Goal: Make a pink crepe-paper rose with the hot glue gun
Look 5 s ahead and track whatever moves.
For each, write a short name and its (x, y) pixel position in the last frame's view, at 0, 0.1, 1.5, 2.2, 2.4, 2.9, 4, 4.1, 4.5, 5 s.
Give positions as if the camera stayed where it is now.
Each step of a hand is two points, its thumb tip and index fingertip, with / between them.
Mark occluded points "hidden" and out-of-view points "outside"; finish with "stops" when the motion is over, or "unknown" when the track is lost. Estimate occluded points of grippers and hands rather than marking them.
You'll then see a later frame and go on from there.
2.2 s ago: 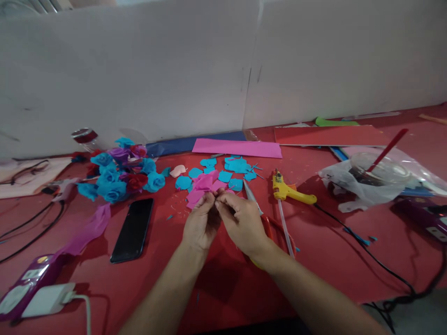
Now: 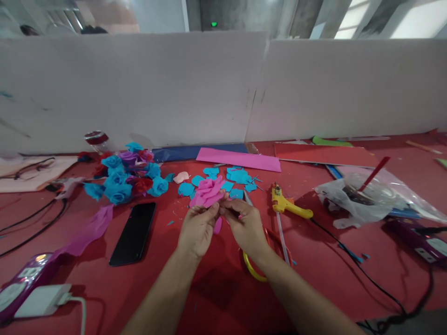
pink crepe-paper rose: (208, 193) (211, 197) (209, 192) (210, 192) (209, 191) (206, 190) (227, 181) (225, 182) (218, 190) (220, 208)
left hand: (221, 203)/(218, 198) (221, 208)/(215, 201) (217, 200)/(215, 202) (219, 202)/(217, 200) (217, 200)/(218, 200) (217, 200)/(217, 201) (219, 202)/(220, 196) (219, 201)/(220, 195) (218, 203)/(218, 204) (217, 214)/(217, 214)
right hand: (223, 210)/(216, 211) (223, 211)/(218, 217) (222, 209)/(220, 216) (219, 210)/(215, 209) (217, 212)/(213, 210) (217, 214)/(215, 212) (224, 204)/(224, 203) (223, 204)/(223, 204) (218, 210)/(217, 209) unknown

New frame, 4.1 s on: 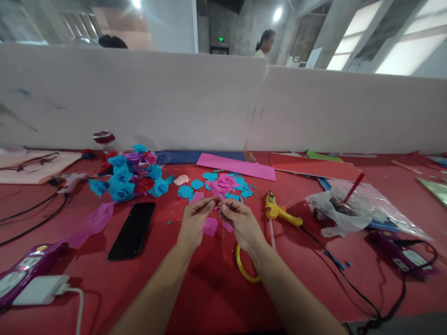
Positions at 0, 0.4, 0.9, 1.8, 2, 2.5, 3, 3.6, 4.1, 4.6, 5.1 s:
pink crepe-paper rose: (223, 186) (217, 193) (217, 210) (219, 196) (216, 196) (219, 197) (220, 198) stops
yellow hot glue gun: (277, 210) (277, 210) (277, 210) (273, 210) (272, 209) (284, 206) (254, 224) (248, 225) stops
left hand: (217, 203)/(218, 198) (216, 205)/(216, 206) (214, 215)/(214, 215) (211, 203)/(213, 201) (209, 204)/(211, 202) (211, 204)/(214, 204) (218, 209)/(219, 206) stops

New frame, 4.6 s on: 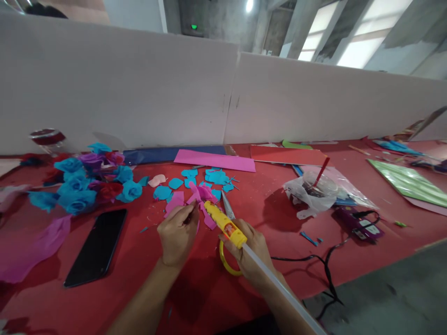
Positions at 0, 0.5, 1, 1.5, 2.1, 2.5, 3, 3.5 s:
yellow hot glue gun: (226, 225) (227, 224) (224, 227) (227, 227) (225, 227) (236, 224) (265, 208) (232, 225)
right hand: (225, 233)/(227, 231) (224, 232)/(227, 229) (225, 233)/(228, 232) (226, 234)/(228, 231) (226, 234)/(227, 232) (233, 230)/(234, 233) (267, 214)/(251, 224) (228, 234)/(227, 235)

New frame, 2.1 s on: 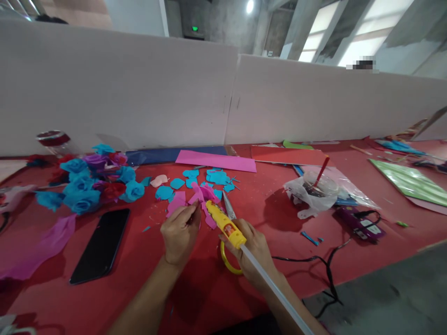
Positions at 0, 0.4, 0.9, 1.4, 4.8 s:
pink crepe-paper rose: (202, 195) (201, 195) (202, 195) (202, 195) (183, 201)
yellow hot glue gun: (226, 226) (237, 223) (265, 207) (233, 223) (264, 211)
left hand: (199, 210)/(201, 206) (199, 209)/(201, 205) (197, 207)/(199, 202) (198, 211)/(201, 204) (187, 212)/(180, 209)
right hand: (227, 233)/(228, 231) (234, 229)/(235, 232) (267, 213)/(252, 223) (229, 233)/(228, 234) (387, 223)/(378, 211)

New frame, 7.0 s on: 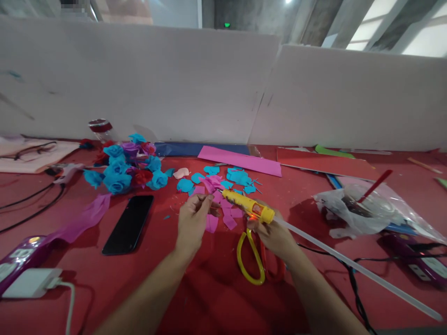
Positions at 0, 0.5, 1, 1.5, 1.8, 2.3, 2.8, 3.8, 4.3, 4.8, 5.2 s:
pink crepe-paper rose: (212, 186) (213, 185) (213, 185) (213, 185) (214, 185) (211, 186) (216, 187) (207, 200) (204, 196) (213, 205) (217, 208)
yellow hot glue gun: (252, 207) (252, 207) (252, 206) (253, 207) (254, 207) (252, 208) (253, 206) (278, 199) (283, 202) stops
left hand: (212, 196)/(213, 201) (213, 196)/(215, 201) (214, 197)/(215, 202) (213, 197)/(215, 202) (214, 197)/(215, 201) (211, 197)/(213, 200) (216, 200)/(217, 206) (211, 206)/(204, 202) unknown
right hand: (246, 217)/(248, 218) (247, 216)/(245, 218) (246, 215)/(248, 220) (247, 215)/(250, 223) (246, 216)/(250, 222) (247, 217)/(251, 223) (247, 216)/(252, 223) (281, 207)/(276, 193) (228, 199)/(224, 205) (243, 193)/(240, 202) (238, 198)/(236, 200)

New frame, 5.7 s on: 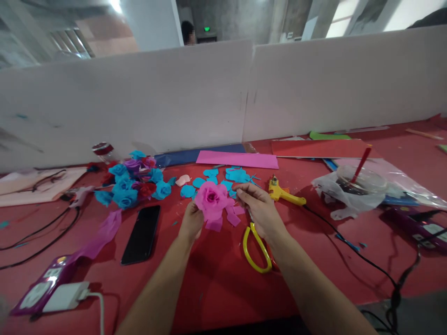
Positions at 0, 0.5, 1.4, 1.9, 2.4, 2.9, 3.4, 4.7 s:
pink crepe-paper rose: (212, 200) (207, 194) (210, 199) (214, 196) (222, 199) (220, 200) (221, 203) (217, 192)
left hand: (214, 205)/(210, 200) (208, 202)/(205, 199) (204, 205)/(204, 203) (211, 205)/(211, 206) (217, 209)/(216, 210) (218, 210)/(215, 207) (218, 211)/(216, 211) (218, 205)/(215, 203)
right hand: (237, 191)/(236, 190) (224, 202)/(222, 202) (227, 199)/(225, 200) (221, 213)/(231, 201) (226, 208)/(242, 190) (225, 211)/(243, 188) (229, 213)/(241, 187) (230, 202)/(241, 183)

